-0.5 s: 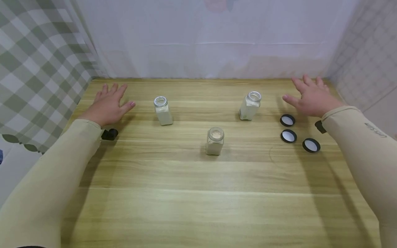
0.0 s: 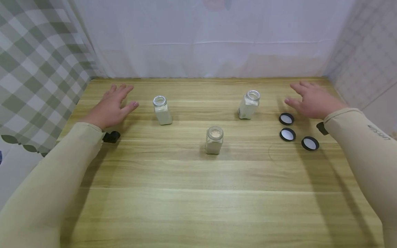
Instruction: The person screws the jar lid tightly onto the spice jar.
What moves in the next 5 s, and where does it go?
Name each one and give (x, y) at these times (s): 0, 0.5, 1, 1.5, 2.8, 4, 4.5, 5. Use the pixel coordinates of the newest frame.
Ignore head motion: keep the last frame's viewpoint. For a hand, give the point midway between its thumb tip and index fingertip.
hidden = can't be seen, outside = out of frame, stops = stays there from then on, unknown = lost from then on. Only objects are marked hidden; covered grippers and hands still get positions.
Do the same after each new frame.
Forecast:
black jar lid with white liner: (286, 119) (286, 119) (286, 119) (286, 119) (288, 108) (271, 82) (254, 82) (236, 84)
left hand: (137, 93) (144, 97) (157, 102) (166, 107) (169, 109) stops
right hand: (294, 90) (293, 98) (294, 110) (294, 118) (293, 111) (272, 85) (256, 86) (238, 89)

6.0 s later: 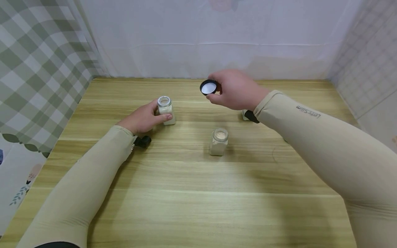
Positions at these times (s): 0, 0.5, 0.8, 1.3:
black jar lid with white liner: (209, 87) (198, 91) (192, 95) (182, 98)
right hand: (213, 92) (205, 96) (199, 100) (190, 102)

